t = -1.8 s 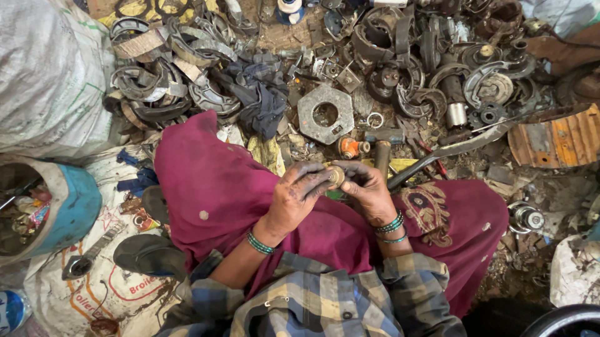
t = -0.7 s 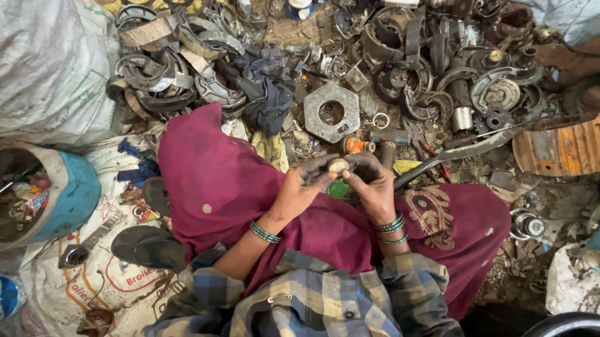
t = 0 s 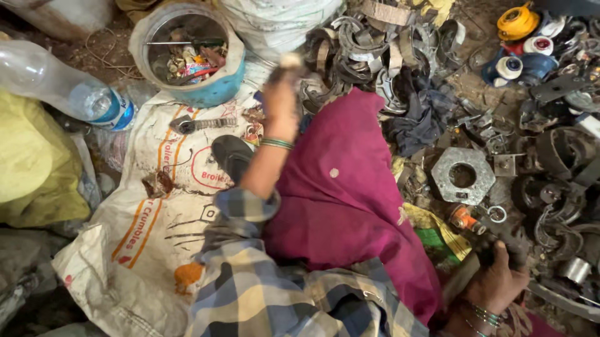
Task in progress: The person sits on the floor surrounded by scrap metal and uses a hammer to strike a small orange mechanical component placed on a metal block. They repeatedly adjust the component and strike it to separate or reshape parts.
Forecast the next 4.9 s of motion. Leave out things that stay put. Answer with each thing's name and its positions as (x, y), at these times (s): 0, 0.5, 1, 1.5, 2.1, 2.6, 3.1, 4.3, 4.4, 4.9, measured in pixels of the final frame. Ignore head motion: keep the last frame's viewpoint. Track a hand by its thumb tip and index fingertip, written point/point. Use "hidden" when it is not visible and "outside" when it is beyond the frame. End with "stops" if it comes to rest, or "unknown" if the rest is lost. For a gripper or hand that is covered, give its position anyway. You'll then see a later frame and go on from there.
orange metal valve component: (464, 218) (464, 218) (464, 218) (466, 218) (486, 210) (465, 228) (465, 228) (478, 222) (476, 222) (481, 222)
left hand: (293, 69)/(293, 64) (347, 63)/(349, 54) (466, 198)/(472, 194) (467, 211)/(471, 199) (473, 223)/(488, 195) (452, 244)/(496, 218) (456, 245)/(482, 210) (463, 218)/(469, 205) (462, 217)/(464, 206) (465, 216)/(462, 209)
right hand: (500, 243)/(505, 238) (506, 254)/(508, 248) (474, 243)/(489, 234) (465, 236)/(472, 230) (487, 233)/(482, 224) (424, 244)/(446, 227) (432, 239)/(450, 228) (448, 229)/(440, 232) (447, 229)/(440, 231) (474, 233)/(451, 224)

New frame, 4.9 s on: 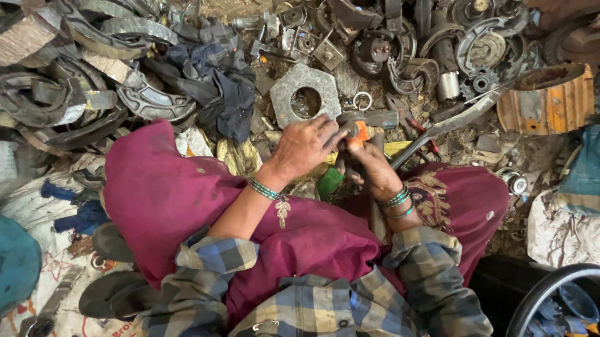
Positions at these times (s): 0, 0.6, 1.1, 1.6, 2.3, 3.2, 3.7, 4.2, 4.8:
orange metal valve component: (356, 134) (351, 119) (351, 125) (349, 125) (344, 129) (355, 120) (291, 114) (268, 115) (275, 110)
hammer with wooden handle: (377, 144) (377, 144) (377, 144) (377, 144) (377, 144) (377, 144) (377, 144) (376, 160) (374, 156)
left hand: (342, 136)/(335, 130) (331, 121)/(321, 129) (321, 121)/(323, 140) (328, 114)/(329, 100) (333, 122)/(336, 105) (340, 128)/(336, 101) (305, 132)/(289, 105) (267, 111)/(255, 99) (283, 128)/(255, 96)
right hand: (361, 139)/(341, 144) (401, 126)/(348, 148) (362, 135)/(360, 112) (353, 139)/(360, 123) (334, 152)/(358, 119) (349, 141)/(363, 118) (338, 148)/(336, 133) (368, 158)/(388, 135) (364, 153)/(364, 155)

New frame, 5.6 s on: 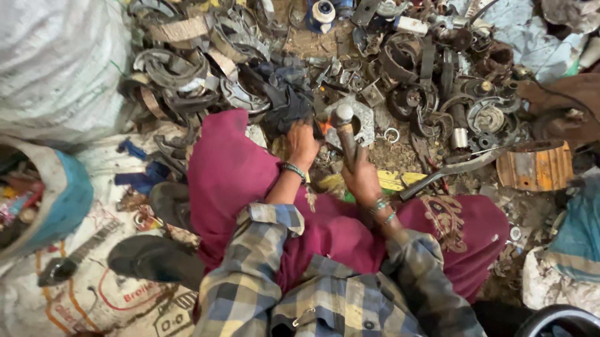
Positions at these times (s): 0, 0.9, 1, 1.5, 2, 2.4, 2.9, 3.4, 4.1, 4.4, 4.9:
orange metal valve component: (322, 127) (324, 129) (323, 129) (321, 130) (320, 128) (321, 130) (320, 129) (321, 129) (320, 139) stops
hammer with wooden handle: (349, 145) (396, 125) (475, 111) (374, 128) (351, 142) (524, 123) (450, 102) (367, 131) (367, 118) (440, 105) (376, 160)
left hand: (324, 134)/(313, 116) (317, 138)/(312, 116) (316, 140)/(312, 120) (314, 129)/(313, 120) (314, 136)/(310, 123) (312, 141)/(307, 118) (311, 136)/(309, 117) (309, 128)/(310, 120) (308, 130)/(308, 127) (319, 132)/(321, 116) (319, 122)/(302, 130)
right hand: (345, 162)/(361, 142) (376, 148)/(399, 133) (416, 144)/(453, 125) (362, 154)/(384, 135) (345, 158)/(361, 145) (437, 135)/(466, 128) (410, 125)/(440, 111) (358, 158)/(378, 141) (357, 142)/(372, 132) (404, 128)/(430, 121) (366, 174)/(369, 170)

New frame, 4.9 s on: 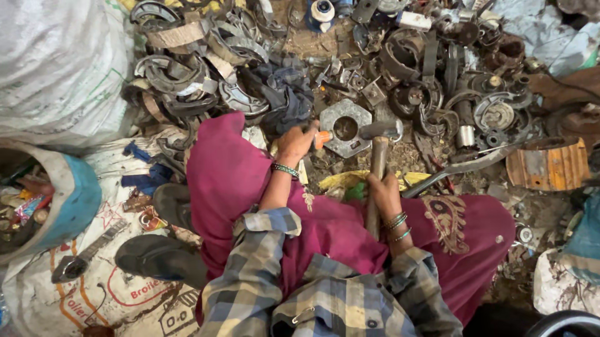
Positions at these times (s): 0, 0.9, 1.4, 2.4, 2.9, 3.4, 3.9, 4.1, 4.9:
orange metal valve component: (320, 139) (315, 127) (319, 126) (321, 128) (320, 125) (320, 127) (323, 126) stops
hammer with wooden handle: (379, 161) (379, 161) (380, 147) (499, 99) (394, 113) (355, 145) (497, 100) (355, 133) (378, 110)
left hand: (321, 123)/(305, 131) (315, 141)/(300, 117) (315, 136)/(308, 117) (324, 138)/(313, 127) (324, 134)/(316, 125) (315, 127)/(314, 122) (313, 130)/(314, 126) (314, 119)/(315, 120) (314, 126)/(315, 124)
right hand: (369, 175)/(372, 171) (368, 172)/(370, 173) (368, 169)/(382, 154) (414, 126)/(441, 117) (382, 143)/(401, 126) (352, 162)/(367, 146) (430, 108)/(458, 97) (351, 157)/(365, 143) (370, 138)/(386, 127)

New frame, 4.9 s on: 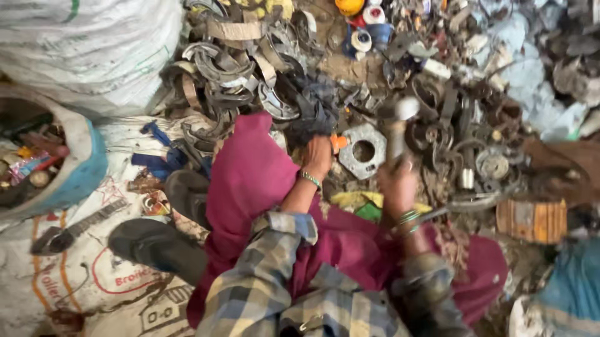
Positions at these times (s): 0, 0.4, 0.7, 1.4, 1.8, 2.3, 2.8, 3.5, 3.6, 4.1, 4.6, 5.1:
hammer with wooden handle: (396, 142) (510, 142) (387, 147) (379, 150) (521, 144) (386, 177) (391, 182) (389, 181) (388, 180) (533, 131) (384, 149) (423, 167)
left hand: (329, 145)/(330, 143) (331, 153)/(330, 148) (335, 140)/(332, 144) (333, 140)/(331, 144) (335, 142)/(331, 148) (331, 155)/(326, 142) (336, 135)/(323, 130) (329, 151)/(321, 126) (331, 151)/(324, 127) (326, 145)/(330, 140) (338, 141)/(339, 135) (335, 127)/(329, 121)
right hand: (384, 166)/(400, 158) (448, 146)/(476, 140) (378, 170)/(393, 163) (373, 172)/(389, 163) (428, 148)/(465, 135) (375, 190)/(390, 182) (378, 195)/(379, 196) (374, 194)/(377, 193) (373, 195)/(379, 192) (497, 137)/(499, 132) (373, 171)/(390, 162) (405, 184)/(413, 175)

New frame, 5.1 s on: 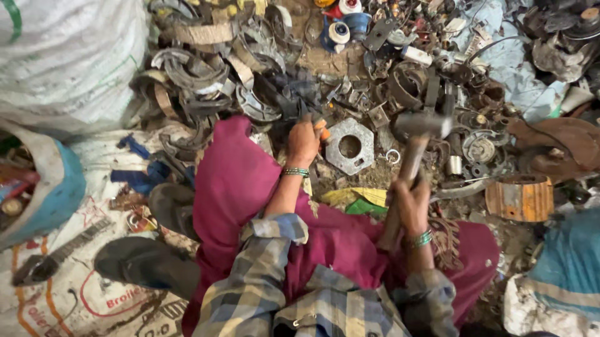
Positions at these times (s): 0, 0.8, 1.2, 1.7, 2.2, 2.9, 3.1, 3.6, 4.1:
orange metal valve component: (321, 131) (348, 148) (360, 178) (372, 169) (369, 171) (368, 161) (370, 161) (369, 162) (374, 170)
hammer with wooden handle: (412, 162) (392, 194) (394, 200) stops
left hand: (322, 125)/(315, 119) (340, 139)/(352, 153) (355, 166)/(357, 176) (364, 174)/(351, 186) (365, 184)/(351, 176) (358, 175)/(357, 158) (356, 175)/(359, 158) (350, 178)/(355, 163) (340, 183)/(364, 176)
right hand: (395, 179)/(403, 168) (385, 177)/(392, 168) (357, 190)/(366, 169) (387, 179)/(368, 173) (387, 177)/(368, 172) (377, 177)/(371, 170) (377, 178)/(381, 165) (375, 180)/(381, 164) (383, 182)/(383, 161)

